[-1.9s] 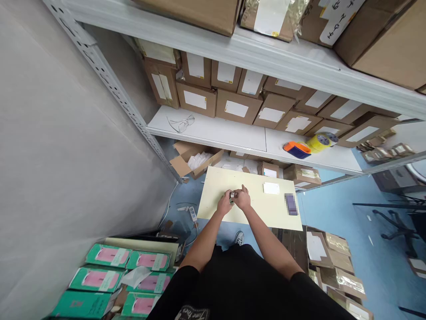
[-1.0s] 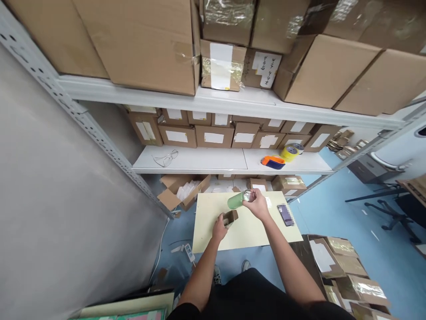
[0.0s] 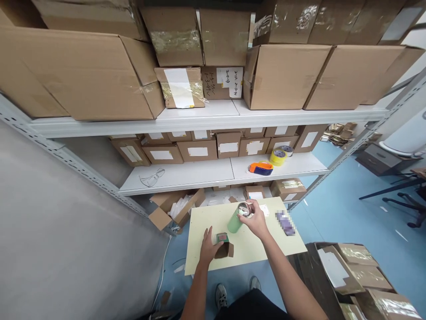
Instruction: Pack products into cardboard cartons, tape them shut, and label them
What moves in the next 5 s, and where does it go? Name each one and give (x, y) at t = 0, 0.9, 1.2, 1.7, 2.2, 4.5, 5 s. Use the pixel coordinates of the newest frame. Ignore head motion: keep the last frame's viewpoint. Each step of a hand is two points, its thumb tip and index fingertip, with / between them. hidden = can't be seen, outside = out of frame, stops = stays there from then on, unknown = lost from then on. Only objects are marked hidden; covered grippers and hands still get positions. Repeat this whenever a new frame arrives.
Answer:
mint green bottle with steel lid: (238, 218) (242, 214) (237, 214) (233, 218) (232, 218) (221, 226) (223, 227)
small green product box: (224, 246) (214, 228) (215, 226) (213, 228) (210, 229) (193, 237) (193, 237)
left hand: (220, 242)/(212, 226) (210, 231)/(207, 224) (213, 230)/(214, 226) (214, 230)/(214, 226) (212, 228)/(211, 223) (223, 219)/(209, 200) (225, 222)/(210, 201)
right hand: (240, 215)/(246, 202) (242, 211)/(247, 200) (237, 212)/(243, 202) (231, 216)/(238, 205) (230, 217)/(236, 206) (219, 241)/(231, 212) (220, 244)/(235, 215)

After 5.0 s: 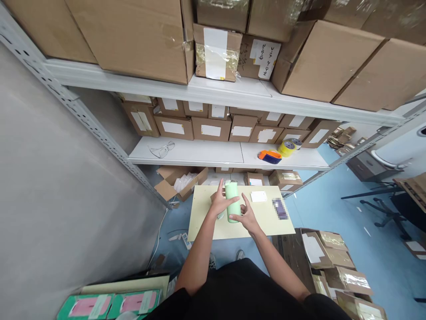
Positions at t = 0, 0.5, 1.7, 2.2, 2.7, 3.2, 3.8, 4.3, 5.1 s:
mint green bottle with steel lid: (233, 203) (233, 205) (215, 200) (219, 201) (229, 206) (245, 204) (244, 203) (243, 200) (246, 190)
small green product box: (218, 206) (218, 206) (218, 206) (218, 206) (218, 206) (210, 190) (216, 199) (219, 200) (226, 193)
left hand: (237, 198)/(221, 179) (237, 201)/(220, 184) (215, 198)/(206, 188) (219, 202)/(211, 190) (230, 204)/(227, 188) (223, 206)/(217, 200) (211, 202)/(203, 197) (215, 205)/(212, 204) (229, 205)/(233, 200)
right hand: (231, 216)/(243, 194) (231, 217)/(241, 196) (225, 208)/(226, 209) (221, 212)/(224, 196) (227, 208)/(230, 191) (244, 204)/(250, 191) (243, 205)/(250, 192) (243, 201)/(250, 190) (248, 189)/(261, 186)

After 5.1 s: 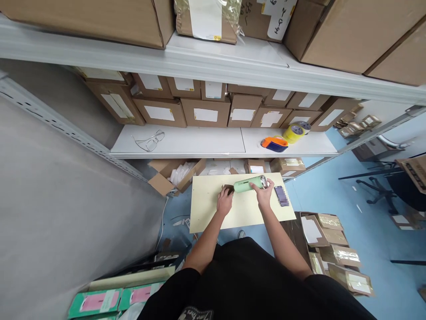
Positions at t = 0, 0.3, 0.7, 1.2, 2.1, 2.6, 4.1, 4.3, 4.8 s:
mint green bottle with steel lid: (250, 184) (242, 186) (241, 190) (239, 194) (232, 198) hidden hidden hidden hidden
small green product box: (228, 191) (229, 192) (230, 195) (234, 198) stops
left hand: (231, 198)/(234, 192) (231, 201)/(236, 194) (230, 200)/(229, 191) (235, 203)/(234, 190) (230, 198)/(227, 196) (231, 198)/(229, 192) (232, 199)/(231, 192) (233, 200)/(233, 192) (231, 199)/(228, 192)
right hand: (251, 183)/(265, 179) (242, 184)/(255, 180) (239, 192)/(250, 184) (236, 198)/(242, 190) (240, 196)/(240, 194) (235, 199)/(236, 190) (239, 193)/(241, 195) (240, 195)/(242, 194) (237, 202)/(237, 198)

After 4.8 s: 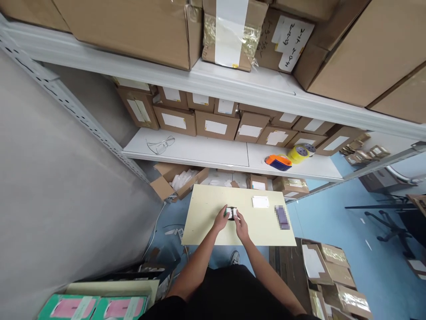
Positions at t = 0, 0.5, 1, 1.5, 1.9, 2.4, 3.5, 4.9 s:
small green product box: (231, 213) (219, 203) (210, 200) (209, 195) (213, 203) stops
orange and blue tape dispenser: (278, 163) (278, 163) (278, 163) (278, 163) (278, 163) (277, 161) (270, 228) hidden
left hand: (229, 213)/(228, 205) (217, 202)/(214, 196) (205, 195)/(201, 191) (214, 193)/(212, 185) (253, 190)/(251, 180) (244, 216)/(242, 205) (242, 232)/(240, 222) unknown
right hand: (235, 217)/(235, 212) (217, 200)/(218, 201) (209, 198)/(212, 194) (229, 198)/(230, 189) (269, 190)/(272, 180) (281, 168)/(278, 162) (277, 236)/(270, 230) outside

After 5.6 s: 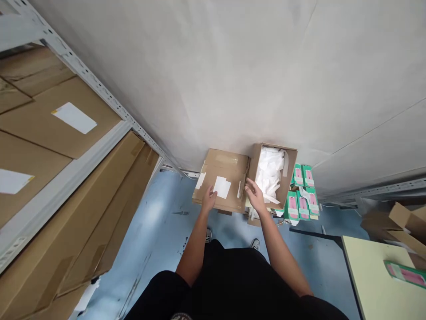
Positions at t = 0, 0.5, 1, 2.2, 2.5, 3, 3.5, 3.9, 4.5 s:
brown carton with white labels: (222, 180) (220, 179) (216, 175) (291, 189) (411, 272) outside outside outside outside
left hand: (216, 191)/(213, 185) (198, 194)/(197, 189) (187, 191)/(192, 187) (240, 195)/(251, 174) (340, 249)/(348, 223) outside outside outside outside
right hand: (246, 187)/(246, 179) (219, 210)/(223, 198) (222, 199)/(230, 195) (328, 255)/(344, 240) outside outside outside outside outside

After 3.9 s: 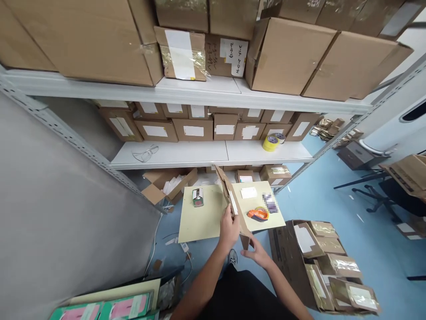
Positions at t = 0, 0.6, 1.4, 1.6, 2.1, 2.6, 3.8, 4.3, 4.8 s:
brown carton with white labels: (233, 206) (250, 198) (246, 201) (242, 205) (234, 205) (233, 204) (233, 200) (230, 203) (230, 204)
left hand: (237, 214)/(231, 200) (221, 176)/(207, 173) (218, 178)/(213, 169) (216, 183)/(216, 177) (204, 197)/(207, 192) (201, 205)/(202, 199) (216, 214)/(213, 213) (214, 206)/(203, 192) (214, 197)/(211, 196)
right hand: (244, 248)/(242, 228) (271, 210)/(270, 209) (273, 211)/(271, 212) (265, 207)/(260, 205) (248, 208)/(257, 196) unknown

